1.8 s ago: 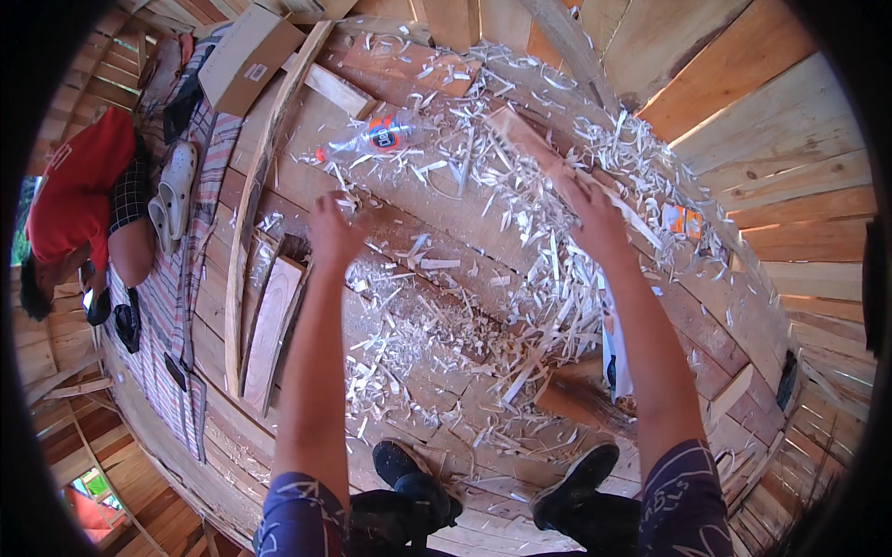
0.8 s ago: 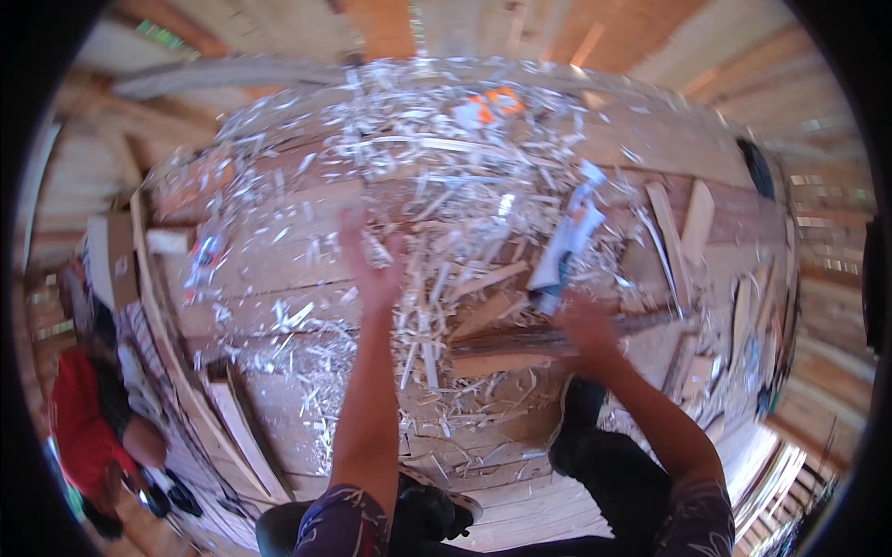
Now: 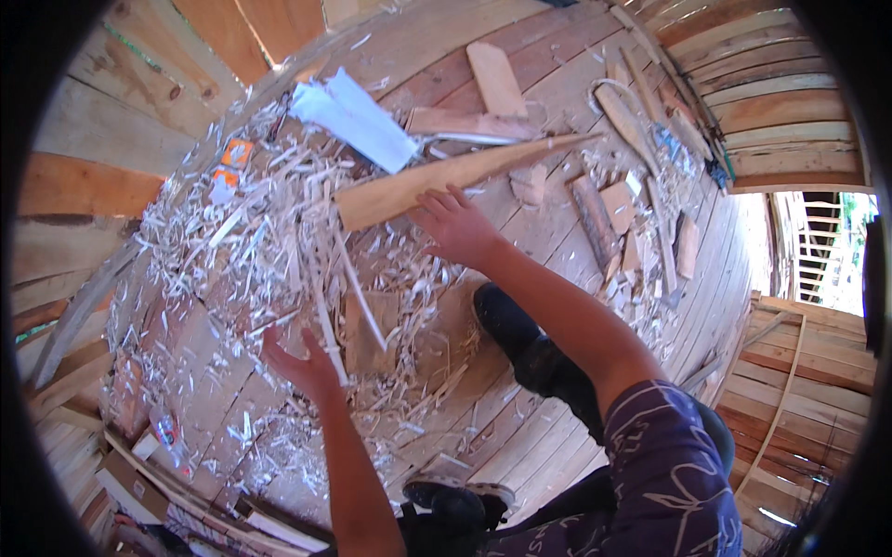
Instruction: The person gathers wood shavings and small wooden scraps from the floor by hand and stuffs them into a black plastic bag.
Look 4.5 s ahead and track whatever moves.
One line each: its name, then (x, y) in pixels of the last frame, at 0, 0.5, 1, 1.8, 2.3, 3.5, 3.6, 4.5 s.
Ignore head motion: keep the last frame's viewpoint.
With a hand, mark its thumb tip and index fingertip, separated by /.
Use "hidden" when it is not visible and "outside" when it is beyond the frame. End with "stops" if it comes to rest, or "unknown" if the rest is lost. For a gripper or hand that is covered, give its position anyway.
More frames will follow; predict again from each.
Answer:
thin white wood strip: (360, 290) (374, 280) (312, 280) (312, 280) (312, 280) hidden hidden hidden
pile of wood shavings: (286, 237) (286, 237) (283, 254) (240, 260) (231, 255) (245, 372) (295, 329) (313, 387)
left hand: (311, 331)/(274, 328) (424, 342)/(407, 330) (316, 376)/(287, 390) (271, 437)/(238, 422) outside outside outside outside
right hand: (428, 252)/(415, 217) (448, 421)/(439, 418) (374, 316)/(358, 313) (272, 316)/(243, 314) (287, 327)/(272, 337) (352, 396)/(345, 411) (352, 352)/(350, 360) (361, 386)/(358, 402)

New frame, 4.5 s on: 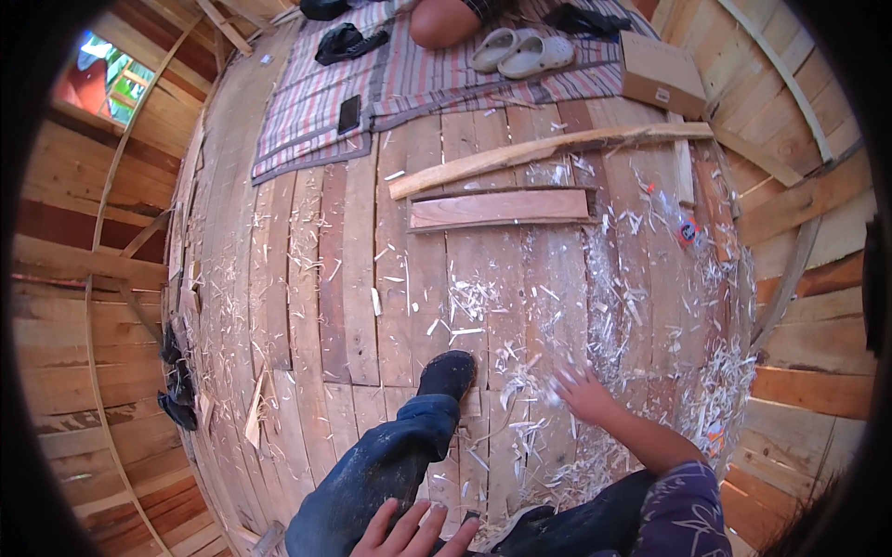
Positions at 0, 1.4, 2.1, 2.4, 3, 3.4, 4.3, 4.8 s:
pile of wood shavings: (634, 439) (668, 425) (649, 440) (672, 414) stops
left hand: outside/(466, 524) (516, 542)/(538, 501) outside/(522, 524) outside/(509, 523) (512, 500)/(518, 464) (494, 402)/(481, 378) outside outside
right hand: (568, 404)/(558, 387) (566, 414)/(575, 393) (522, 424)/(531, 403) (507, 325)/(508, 291) (566, 450)/(556, 421) (547, 448)/(544, 423) outside/(238, 554) (185, 556)/(194, 544)

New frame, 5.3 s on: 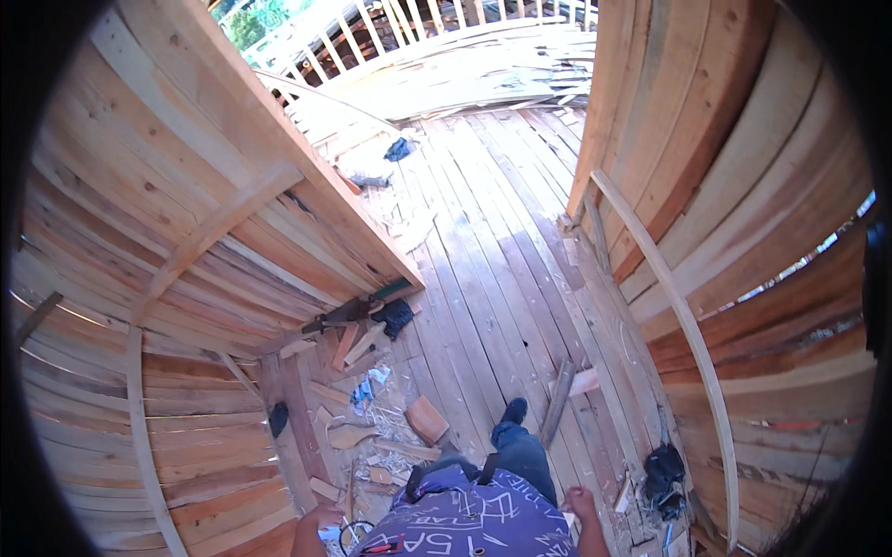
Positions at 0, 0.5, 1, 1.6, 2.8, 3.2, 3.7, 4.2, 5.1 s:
left hand: (340, 512)/(340, 512) (342, 483)/(330, 482) (273, 186)/(256, 165) (239, 112)/(213, 133) (496, 382)/(471, 406) (680, 436)/(695, 448) (647, 418)/(662, 423) (612, 484)/(613, 481) (610, 555)/(610, 551)
right hand: (566, 489)/(569, 486) (581, 386)/(581, 386) (578, 321)/(579, 328) (547, 218)/(557, 246) (490, 225)/(486, 222) (427, 310)/(424, 309) (410, 372)/(410, 366) (395, 412)/(394, 405) (434, 497)/(432, 485)

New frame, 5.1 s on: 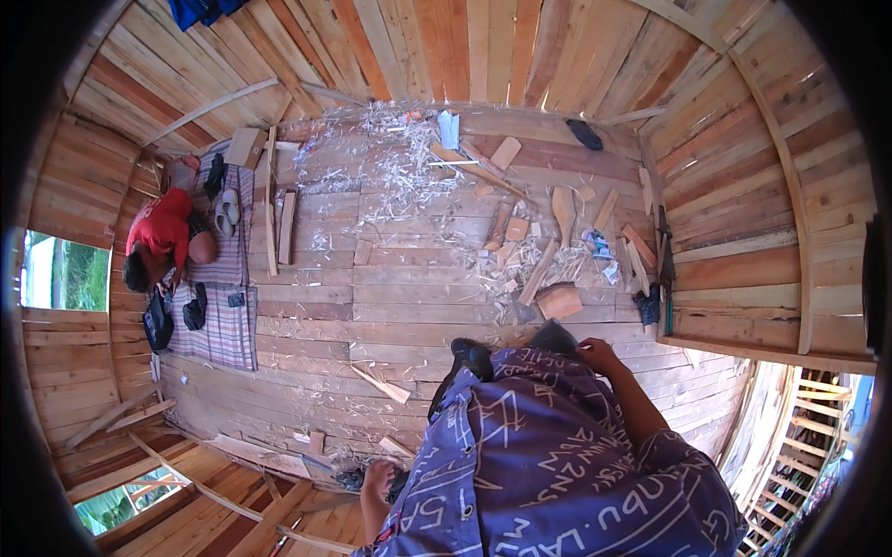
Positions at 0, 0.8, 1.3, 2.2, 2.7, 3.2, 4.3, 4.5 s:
clear plastic bottle with orange label: hidden (306, 152) (306, 152) (306, 152) (306, 152) (360, 130) (397, 127) (399, 126)
left hand: (389, 463)/(388, 460) (382, 438)/(380, 438) (337, 383)/(335, 384) (306, 183)/(304, 186) (325, 170)/(313, 171) (310, 158)/(299, 162) (328, 163)/(318, 165) (300, 189)/(285, 193)
right hand: (574, 350)/(578, 346) (519, 291)/(521, 292) (445, 182)/(447, 186) (358, 139)/(364, 141) (314, 155)/(309, 145) (367, 131)/(370, 123) (391, 127)/(390, 124) (364, 137)/(363, 136)

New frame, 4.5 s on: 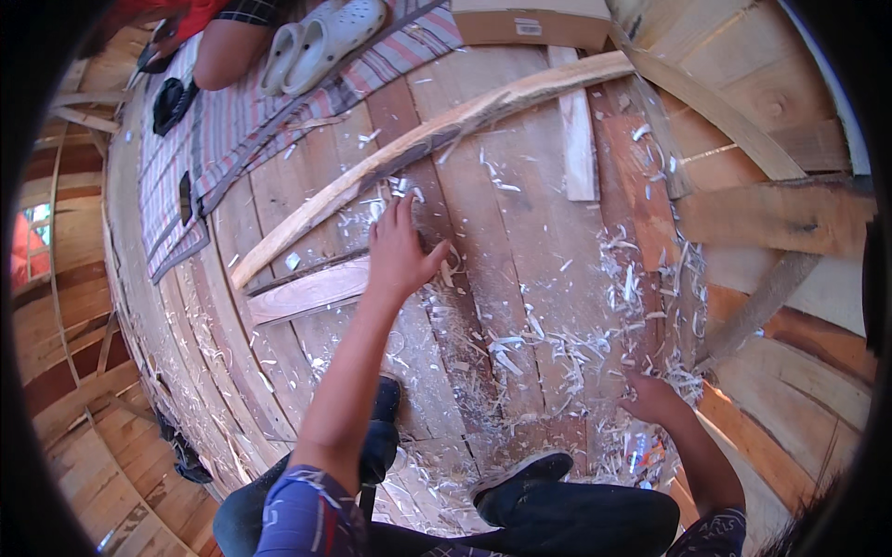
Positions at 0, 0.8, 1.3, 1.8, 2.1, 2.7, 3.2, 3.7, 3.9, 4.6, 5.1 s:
stacked short boards with bark edge: (323, 288) (251, 227) (264, 244) stops
pile of wood shavings: (627, 418) (627, 418) (627, 418) (627, 418) (620, 398) (612, 402) (647, 409) (647, 409) (647, 409) (647, 409) (668, 413)
left hand: (449, 256)/(421, 206) (277, 235)/(237, 199) (322, 256)/(298, 252) (400, 294)/(377, 276) (352, 284)/(334, 270) (366, 259)/(333, 237) (491, 395)/(475, 366) (548, 399)/(554, 364) (560, 343)/(566, 316) (599, 307)/(615, 281) (637, 214)/(640, 175)
right hand: (621, 405)/(629, 375) (463, 267)/(457, 232) (392, 202)/(417, 157) (444, 332)/(427, 297) (520, 379)/(521, 356) (535, 374)/(525, 345) (489, 317)/(488, 279) (590, 343)/(596, 321) (599, 306)/(616, 277) (674, 248)/(692, 239) (642, 398)/(654, 387)

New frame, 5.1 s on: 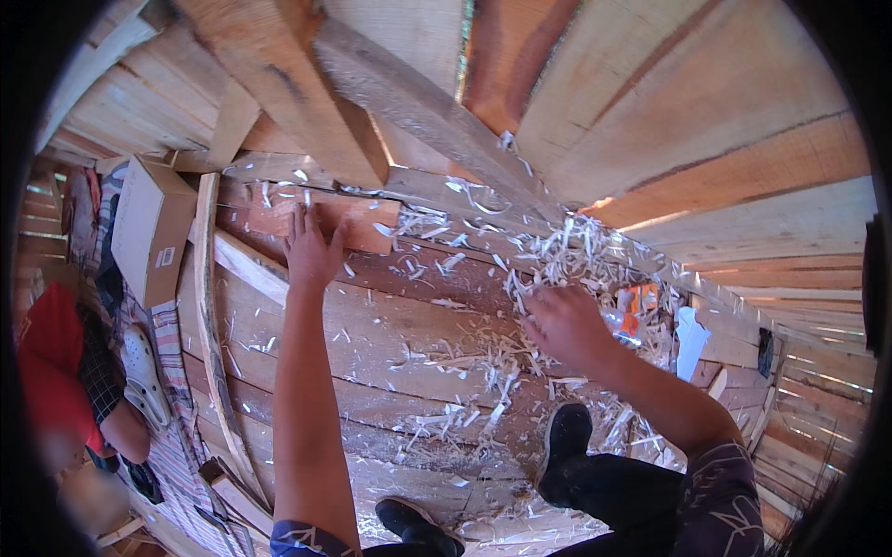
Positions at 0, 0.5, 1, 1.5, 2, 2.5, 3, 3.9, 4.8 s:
pile of wood shavings: (585, 285) (612, 296) (612, 296) (590, 302) (579, 313) (567, 313) (574, 325) stops
left hand: (347, 230)/(316, 207) (428, 242)/(399, 208) (487, 338)/(493, 306) (384, 354)/(327, 325) (387, 360)/(326, 324) (391, 361)/(329, 323) unknown
right hand: (532, 322)/(531, 301) (512, 248)/(508, 208) (435, 239)/(421, 209) (543, 300)/(538, 274) (573, 287)/(575, 255) (543, 299)/(548, 274) (494, 259)/(497, 227) (544, 481)/(555, 446) outside

